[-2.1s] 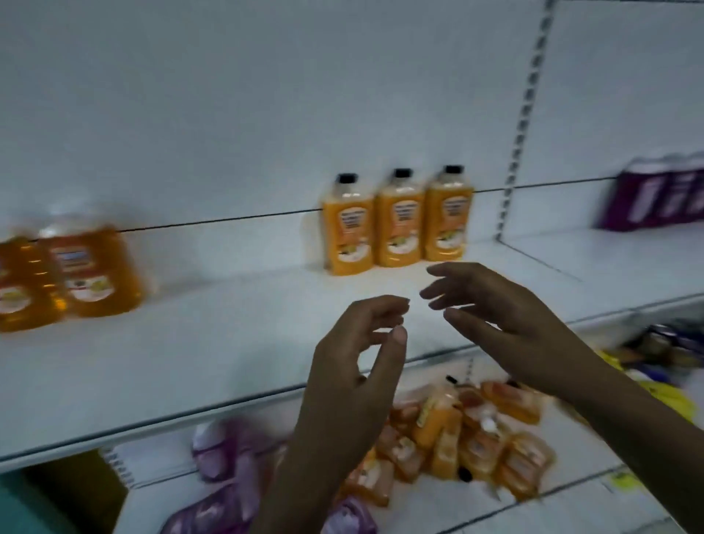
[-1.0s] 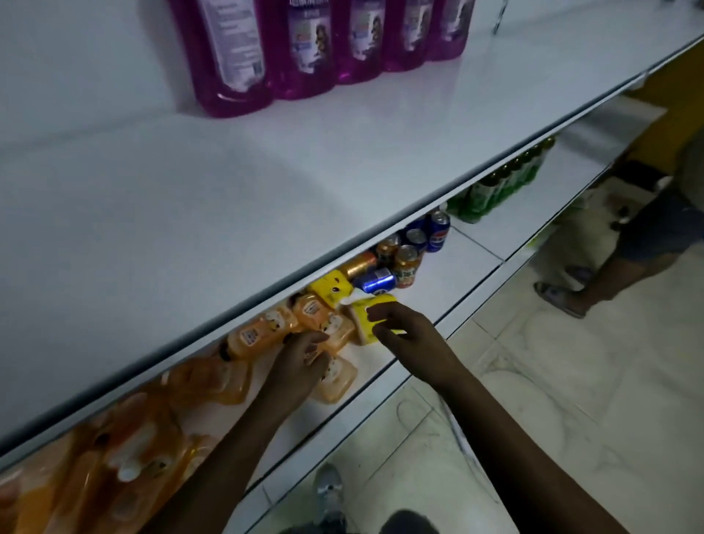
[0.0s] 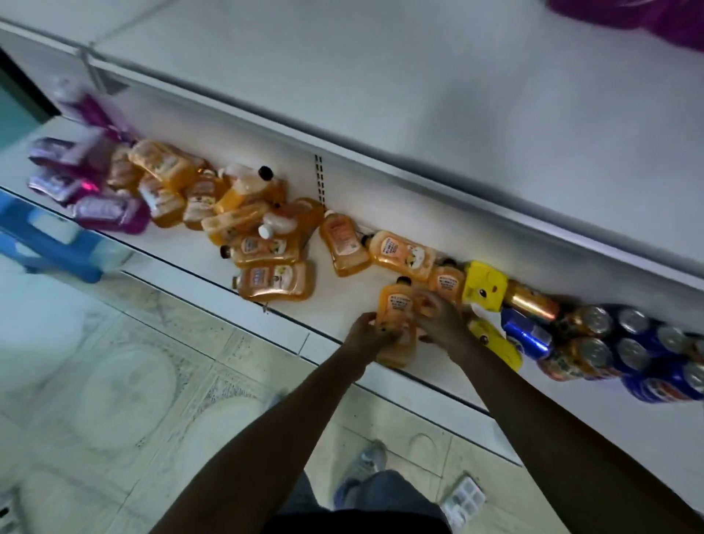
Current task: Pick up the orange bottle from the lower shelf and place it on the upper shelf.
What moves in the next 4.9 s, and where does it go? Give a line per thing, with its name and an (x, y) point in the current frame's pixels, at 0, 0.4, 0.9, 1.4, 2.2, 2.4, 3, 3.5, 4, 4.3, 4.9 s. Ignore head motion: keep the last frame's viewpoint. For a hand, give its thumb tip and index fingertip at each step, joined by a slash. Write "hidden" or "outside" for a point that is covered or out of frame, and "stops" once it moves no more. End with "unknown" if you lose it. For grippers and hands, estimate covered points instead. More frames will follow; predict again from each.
orange bottle with black cap: (396, 319) (328, 328) outside outside outside outside outside stops
orange bottle with white cap: (275, 281) (275, 281) (275, 281) (275, 281) (275, 281) (275, 281) (275, 281) (275, 281) (275, 283) (279, 293) (86, 227)
left hand: (406, 335)/(392, 324) (312, 358)/(331, 328) outside outside outside outside outside (142, 312)/(143, 287) (247, 300)/(256, 265) (252, 308)/(261, 271) outside/(22, 218)
right hand: (406, 311)/(413, 290) (310, 299)/(320, 243) unknown

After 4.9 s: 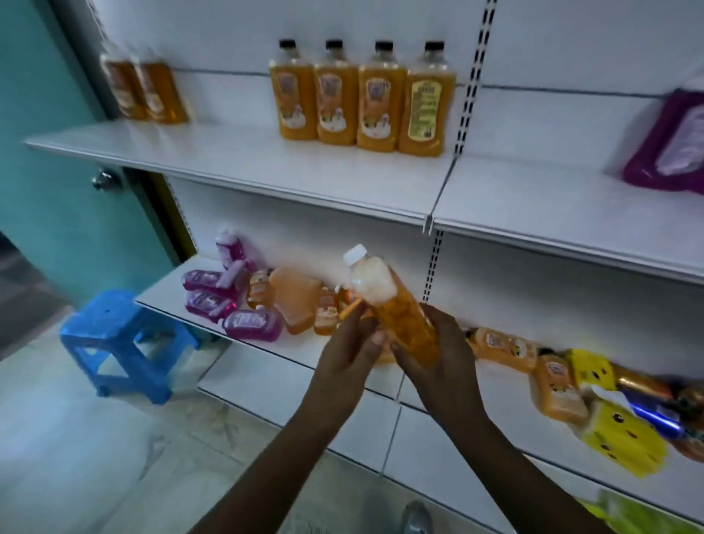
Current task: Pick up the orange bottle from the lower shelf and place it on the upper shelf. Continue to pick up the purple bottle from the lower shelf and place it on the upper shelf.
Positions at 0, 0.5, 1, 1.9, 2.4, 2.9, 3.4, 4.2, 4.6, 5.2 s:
orange bottle with white cap: (393, 308) (228, 318) (158, 202) (169, 101) (189, 90) stops
purple bottle with white cap: (252, 324) (252, 324) (252, 324) (252, 324) (252, 324) (252, 324) (250, 320) (272, 340) (260, 292) (217, 245)
left hand: (380, 333)/(375, 301) (181, 321)/(215, 291) (76, 173)/(135, 183) (160, 135)/(158, 130) (152, 132)/(158, 130) (101, 173)/(116, 168) (182, 303)/(195, 284) (223, 312)/(235, 292) (171, 255)/(183, 239) (128, 239)/(135, 194)
right hand: (390, 338)/(410, 306) (230, 364)/(222, 260) (137, 251)/(84, 98) (165, 119)/(149, 56) (182, 111)/(170, 53) (87, 137)/(89, 109) (209, 293)/(216, 276) (253, 332)/(259, 312) (186, 296)/(205, 281) (89, 218)/(120, 163)

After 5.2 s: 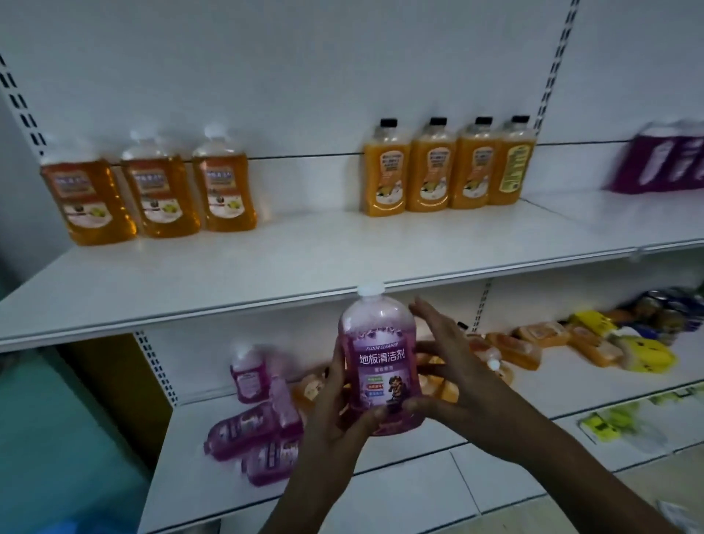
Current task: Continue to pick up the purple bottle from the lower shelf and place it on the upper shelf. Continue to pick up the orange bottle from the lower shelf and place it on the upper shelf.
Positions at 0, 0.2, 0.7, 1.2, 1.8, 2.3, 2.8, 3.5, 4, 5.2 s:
purple bottle with white cap: (380, 361) (433, 341) (637, 262) outside outside outside (692, 181) (662, 164) stops
left hand: (385, 407)/(352, 340) (434, 379)/(405, 310) (671, 337)/(605, 229) outside outside unknown
right hand: (398, 402)/(414, 300) (431, 368)/(446, 265) (621, 296)/(691, 186) outside outside outside outside (690, 175)/outside outside (505, 353)/(487, 337)

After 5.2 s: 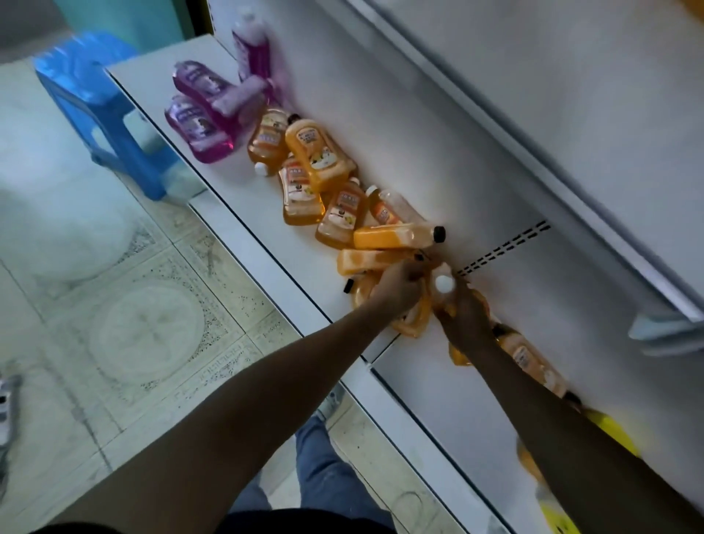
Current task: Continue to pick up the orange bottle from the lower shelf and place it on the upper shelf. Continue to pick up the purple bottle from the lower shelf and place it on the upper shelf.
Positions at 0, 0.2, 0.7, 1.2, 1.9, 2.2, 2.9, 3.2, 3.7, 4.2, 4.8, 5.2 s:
orange bottle with white cap: (442, 288) (484, 300) (503, 532) hidden hidden hidden outside outside outside outside stops
left hand: (422, 280)/(432, 271) (450, 304)/(472, 280) outside/(475, 477) unknown
right hand: (431, 302)/(443, 273) (474, 317)/(494, 284) outside/(556, 531) unknown

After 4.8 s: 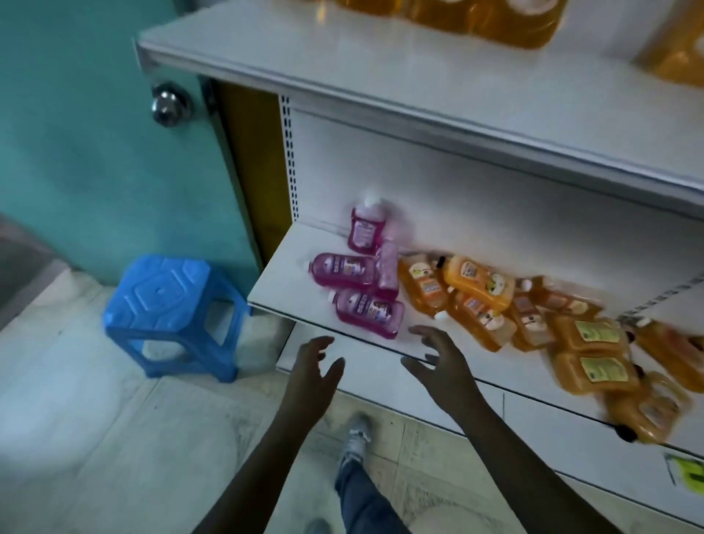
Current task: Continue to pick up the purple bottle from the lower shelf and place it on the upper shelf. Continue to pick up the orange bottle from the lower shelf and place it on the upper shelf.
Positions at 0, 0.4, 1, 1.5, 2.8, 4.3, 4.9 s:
purple bottle with white cap: (367, 312) (365, 309) (397, 322) outside hidden hidden hidden
left hand: (341, 359)/(334, 338) (356, 302)/(354, 312) (373, 285)/(384, 280) outside unknown
right hand: (403, 362)/(407, 333) (376, 332)/(376, 297) (399, 373)/(408, 303) unknown

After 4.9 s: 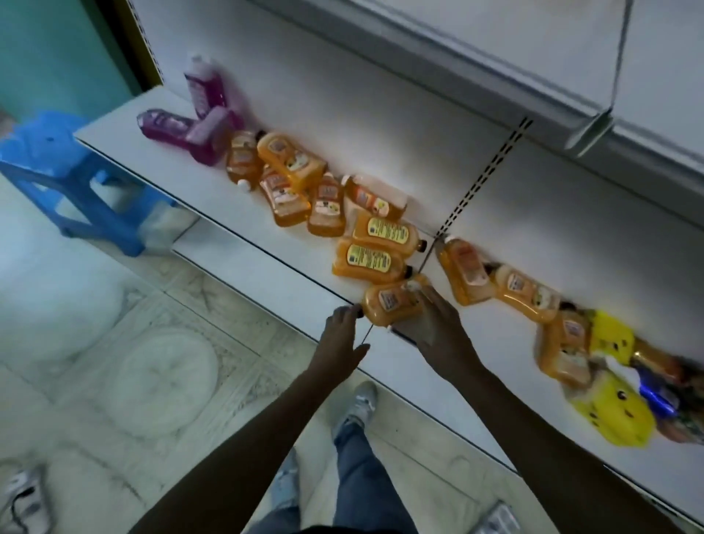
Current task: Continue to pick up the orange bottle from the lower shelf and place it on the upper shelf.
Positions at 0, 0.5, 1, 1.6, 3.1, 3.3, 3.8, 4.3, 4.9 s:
orange bottle with black cap: (394, 301) (409, 297) (390, 257) (529, 150) outside stops
orange bottle with black cap: (371, 261) (371, 261) (371, 261) (371, 261) (371, 261) (371, 261) (371, 261) (375, 268) (307, 251)
left hand: (371, 345)/(359, 306) (396, 320)/(392, 276) (351, 290)/(326, 220) (609, 520)/(562, 192) (296, 217)/(317, 183) (260, 311)/(265, 278) (317, 309)/(317, 267) (349, 277)/(359, 246) (274, 281)/(298, 258)
right hand: (415, 336)/(417, 290) (422, 311)/(412, 280) (384, 297)/(386, 264) unknown

